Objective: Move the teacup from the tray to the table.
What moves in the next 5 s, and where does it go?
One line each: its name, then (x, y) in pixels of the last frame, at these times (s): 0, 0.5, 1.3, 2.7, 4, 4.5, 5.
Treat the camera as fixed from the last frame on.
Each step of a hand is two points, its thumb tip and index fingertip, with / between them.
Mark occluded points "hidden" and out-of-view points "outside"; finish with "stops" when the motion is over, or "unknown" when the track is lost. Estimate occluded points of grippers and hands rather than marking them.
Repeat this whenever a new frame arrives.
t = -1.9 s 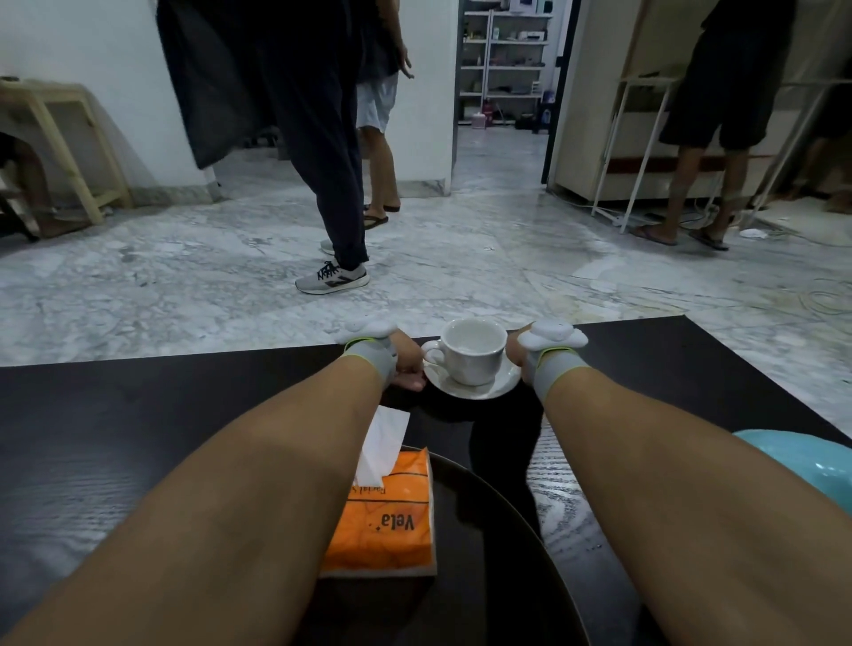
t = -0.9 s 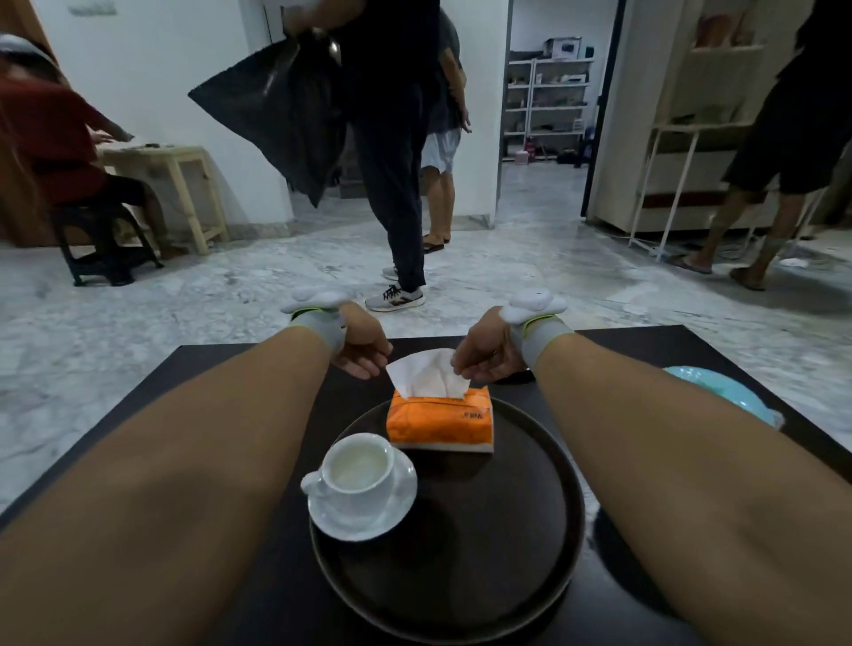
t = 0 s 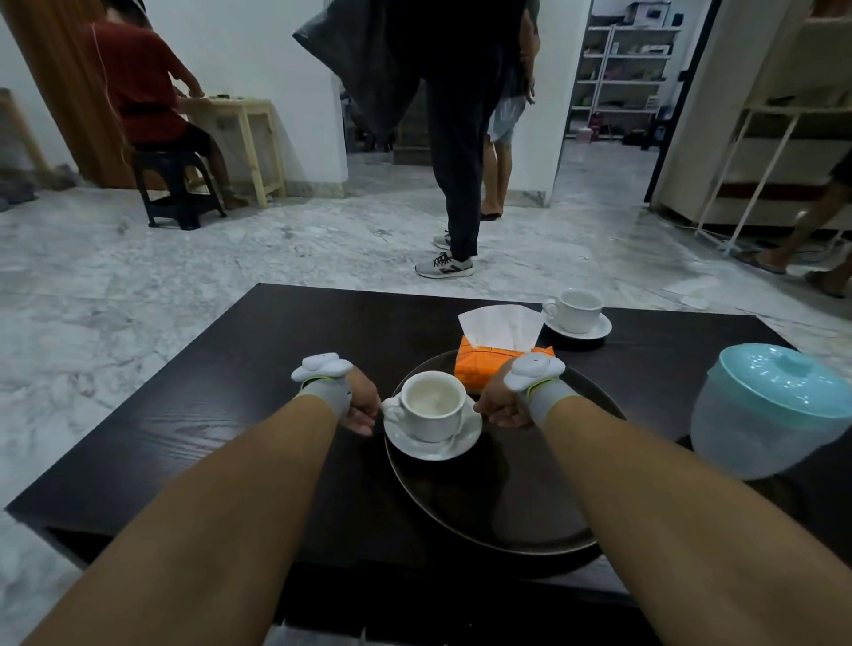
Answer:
white teacup with saucer: (433, 413) (432, 414) (429, 386) (433, 300) stops
left hand: (367, 411)/(377, 413) (377, 416)/(379, 420) (377, 389)/(376, 393) (395, 307)/(395, 303) (397, 307)/(397, 303) (391, 296)/(390, 296) (425, 299)/(422, 299)
right hand: (476, 406)/(487, 413) (470, 418)/(475, 418) (478, 392)/(478, 389) (471, 304)/(468, 304) (457, 306)/(457, 302) (473, 296)/(470, 298) (513, 294)/(510, 299)

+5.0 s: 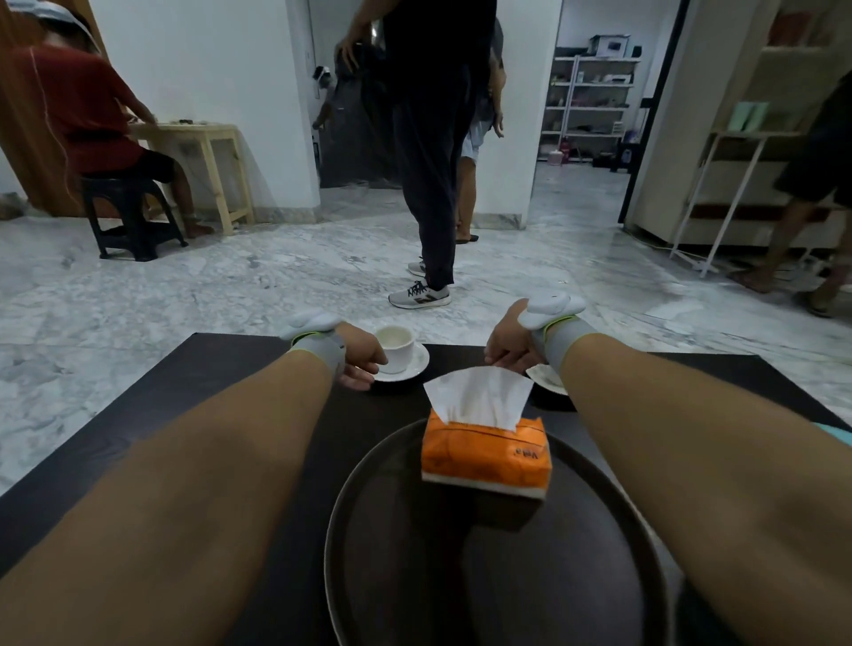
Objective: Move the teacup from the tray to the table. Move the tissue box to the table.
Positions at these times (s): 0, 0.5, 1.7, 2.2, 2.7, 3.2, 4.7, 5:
orange tissue pack: (486, 450) (486, 450) (496, 381) (486, 363) (480, 365) (480, 359) (487, 370) (487, 370)
left hand: (384, 361)/(381, 359) (426, 425)/(425, 432) (431, 367)/(431, 369) unknown
right hand: (491, 352)/(487, 360) (542, 431)/(554, 435) unknown

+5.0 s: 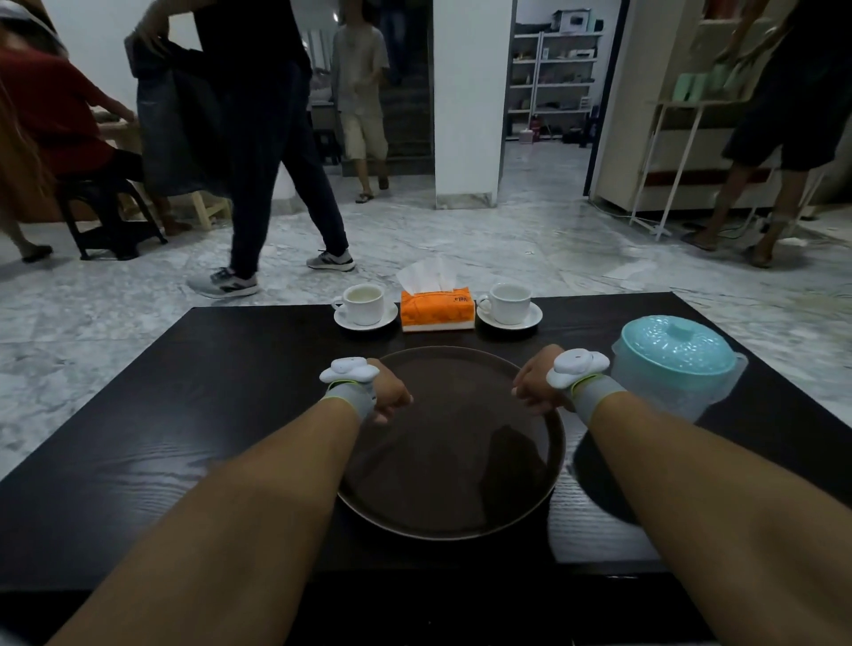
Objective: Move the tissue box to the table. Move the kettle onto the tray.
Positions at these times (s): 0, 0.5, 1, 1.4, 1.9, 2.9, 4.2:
clear plastic kettle with turquoise lid: (670, 369) (670, 369) (670, 369) (670, 369) (649, 379) (581, 350) (441, 377)
left hand: (412, 400)/(405, 403) (464, 406)/(459, 407) (549, 372)/(544, 376) (626, 351)/(610, 358) (652, 336)/(615, 350) (576, 304)/(546, 319) (407, 341)/(393, 353)
right hand: (517, 394)/(519, 393) (553, 395)/(552, 395) (630, 347)/(630, 353) (705, 330)/(729, 339) (709, 329)/(721, 356) (633, 297)/(639, 316) (467, 327)/(483, 351)

